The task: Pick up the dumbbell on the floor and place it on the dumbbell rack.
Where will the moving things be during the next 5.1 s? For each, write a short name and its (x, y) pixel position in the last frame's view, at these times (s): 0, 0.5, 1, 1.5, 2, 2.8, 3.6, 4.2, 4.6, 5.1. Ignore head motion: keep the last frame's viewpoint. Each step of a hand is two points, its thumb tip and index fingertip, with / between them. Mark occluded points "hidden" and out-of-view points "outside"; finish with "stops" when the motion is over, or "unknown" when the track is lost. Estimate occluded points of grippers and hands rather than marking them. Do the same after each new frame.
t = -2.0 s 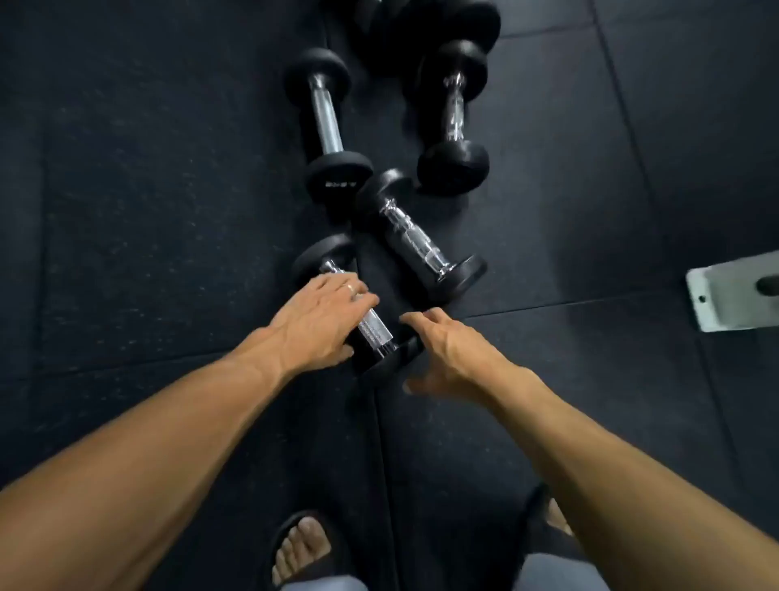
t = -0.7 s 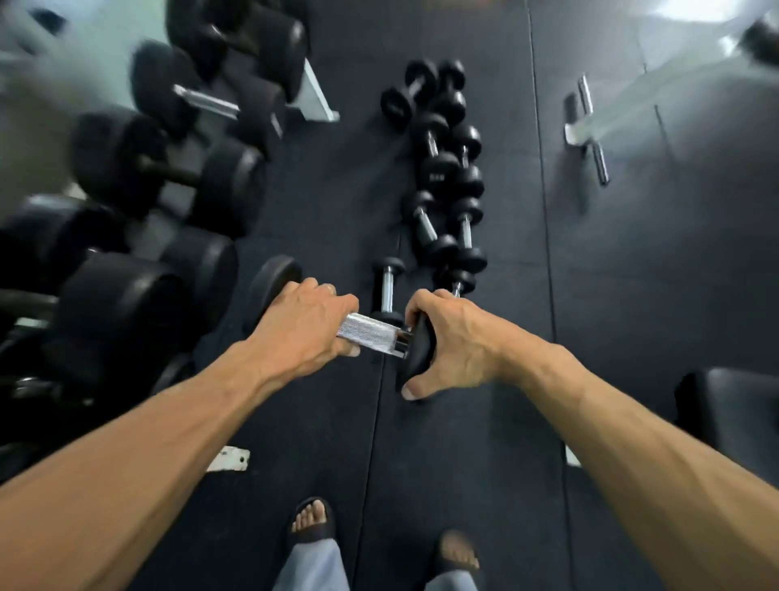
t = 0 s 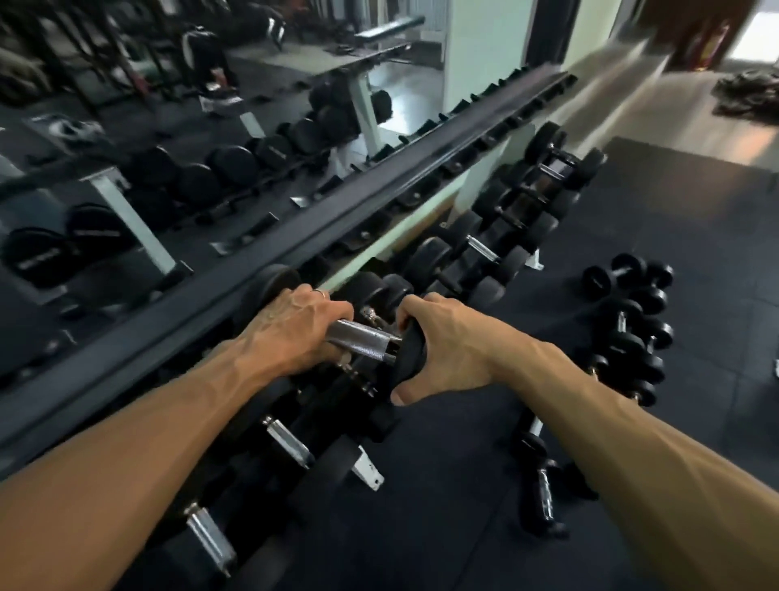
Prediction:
small black dumbbell with straight chrome handle: (338, 331) (130, 312) (44, 340) (7, 391) (21, 393) (7, 398) stops
left hand: (355, 356)/(350, 328) (146, 334)/(149, 310) (67, 364)/(74, 342) (31, 409)/(46, 386) (37, 407)/(58, 385) (28, 417)/(54, 380) (186, 446)/(213, 403) (475, 522)/(485, 481) (521, 505)/(527, 485) (527, 505)/(552, 490)
right hand: (390, 400)/(401, 330) (150, 374)/(184, 311) (49, 401)/(93, 344) outside/(54, 396) (1, 461)/(66, 407) outside/(70, 395) (196, 450)/(262, 385) (547, 508)/(583, 462) (572, 491)/(602, 473) (541, 519)/(567, 513)

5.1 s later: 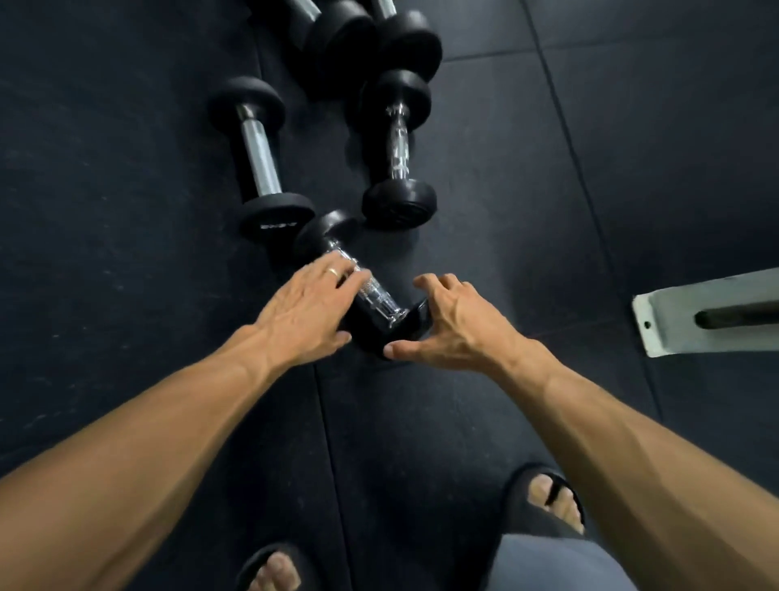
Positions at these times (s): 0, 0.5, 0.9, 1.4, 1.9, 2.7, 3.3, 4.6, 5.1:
left hand: (351, 337)/(367, 269) (371, 306)/(376, 272) (376, 304)/(366, 270) unknown
right hand: (384, 350)/(415, 281) (385, 347)/(411, 289) (404, 346)/(414, 270) unknown

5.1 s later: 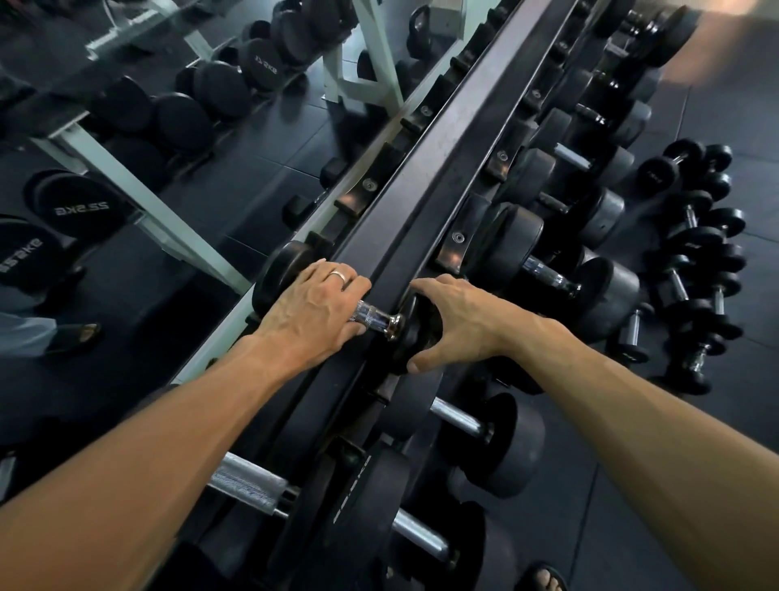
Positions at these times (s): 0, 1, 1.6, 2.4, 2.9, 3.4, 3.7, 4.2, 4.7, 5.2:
small black dumbbell with straight chrome handle: (633, 329) (633, 329) (633, 329) (633, 329) (633, 330) (669, 313) (738, 277) outside outside (588, 218)
left hand: (362, 333)/(360, 293) outside outside/(755, 313) (647, 337)/(623, 328) (632, 344)/(621, 331) (663, 324)/(658, 312) (727, 292)/(722, 276) outside outside (566, 218)/(611, 185)
right hand: (406, 368)/(409, 276) outside outside (646, 319)/(628, 292) (639, 313)/(622, 303) (686, 296)/(668, 279) (773, 252)/(745, 236) outside outside (728, 205)/(712, 139)

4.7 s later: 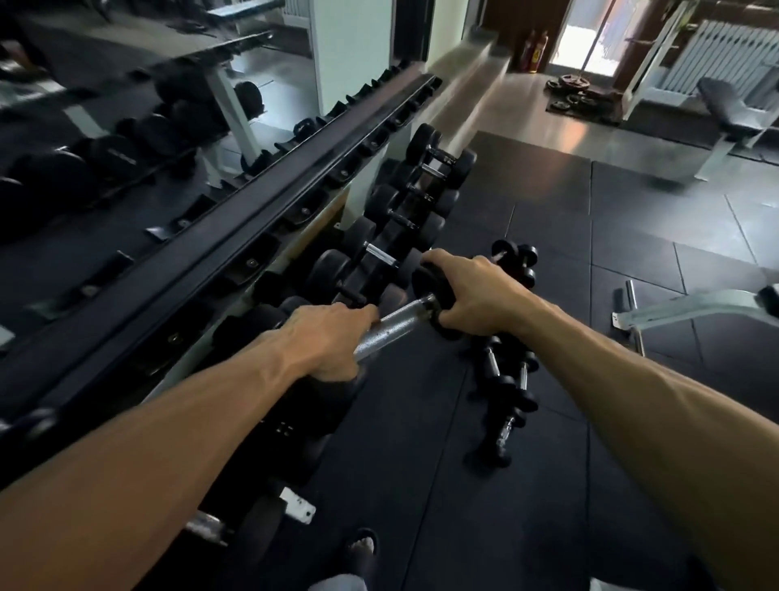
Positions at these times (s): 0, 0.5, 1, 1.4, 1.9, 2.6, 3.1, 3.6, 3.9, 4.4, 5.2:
small black dumbbell with straight chrome handle: (380, 335) (182, 337) (116, 299) (133, 298) (141, 302) (146, 305) (131, 305) stops
left hand: (352, 355)/(375, 317) (123, 343)/(176, 315) (57, 277)/(104, 277) (85, 273)/(125, 278) (91, 275)/(133, 285) (135, 304)/(166, 277) (298, 331)/(299, 300) (503, 350)/(492, 322) (534, 347)/(525, 326) (535, 408)/(524, 396) (505, 447)/(498, 431)
right hand: (441, 312)/(419, 260) (236, 336)/(245, 283) (131, 317)/(168, 286) (142, 318)/(178, 295) (145, 324)/(189, 299) (168, 298)/(216, 273) (366, 285)/(392, 244) (579, 298)/(586, 256) (594, 308)/(597, 276) (572, 373)/(570, 355) (509, 414)/(510, 402)

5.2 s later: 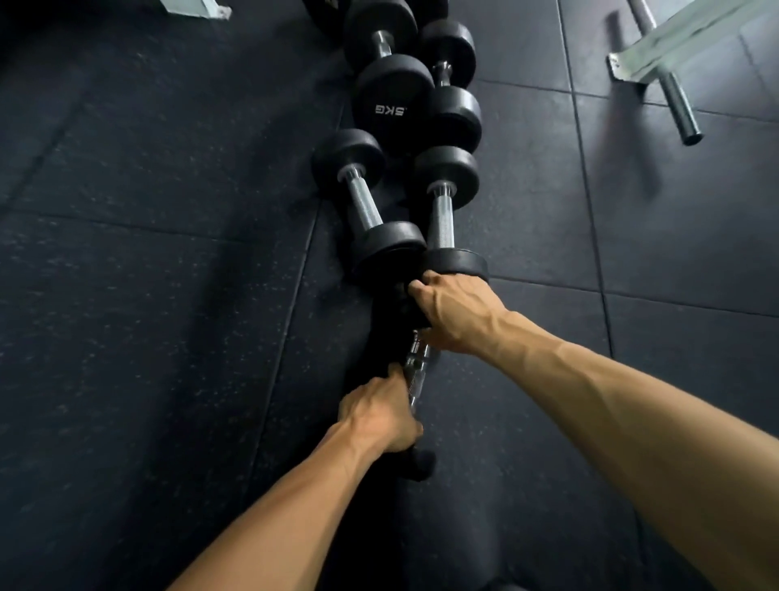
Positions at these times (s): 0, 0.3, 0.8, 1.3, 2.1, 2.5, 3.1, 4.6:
small black dumbbell with contoured chrome handle: (415, 378) (416, 379) (369, 359) hidden hidden hidden hidden hidden
left hand: (416, 422)/(397, 378) (409, 423)/(396, 378) (347, 436)/(343, 363) unknown
right hand: (415, 330)/(416, 295) (424, 332)/(423, 303) (418, 260)/(419, 219) unknown

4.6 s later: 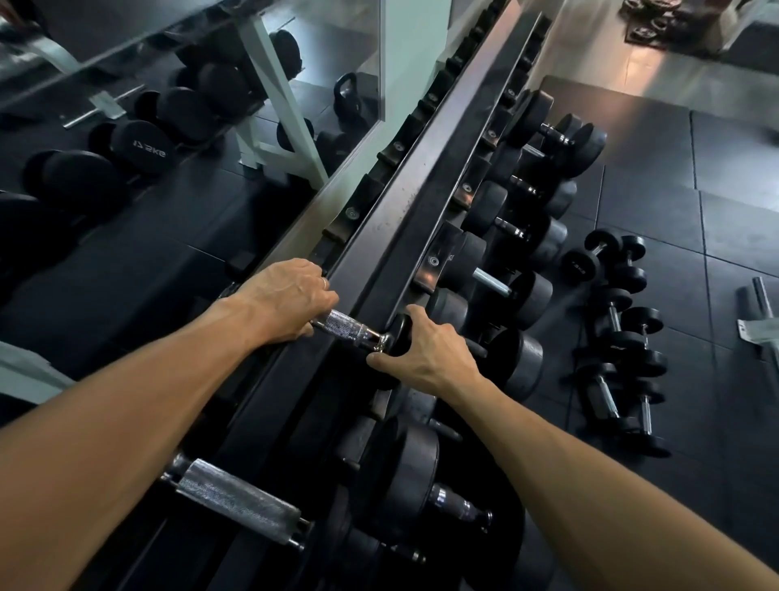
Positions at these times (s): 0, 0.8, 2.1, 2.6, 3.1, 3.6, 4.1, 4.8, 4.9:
small black dumbbell with contoured chrome handle: (331, 320) outside stops
black dumbbell with thicker heads and chrome handle: (607, 396) (607, 396) (607, 396) (607, 396) (609, 395) (617, 393) (690, 373) outside outside
left hand: (321, 328)/(328, 305) (623, 373)/(596, 318) (679, 396)/(658, 383) (621, 406)/(599, 393) (623, 409)/(599, 394) (623, 408)/(608, 391) (694, 394)/(675, 369) outside outside
right hand: (368, 352)/(407, 308) (692, 295)/(715, 238) (689, 354)/(689, 334) (603, 383)/(596, 355) (601, 378)/(596, 366) (615, 373)/(615, 362) (689, 345)/(689, 332) outside outside

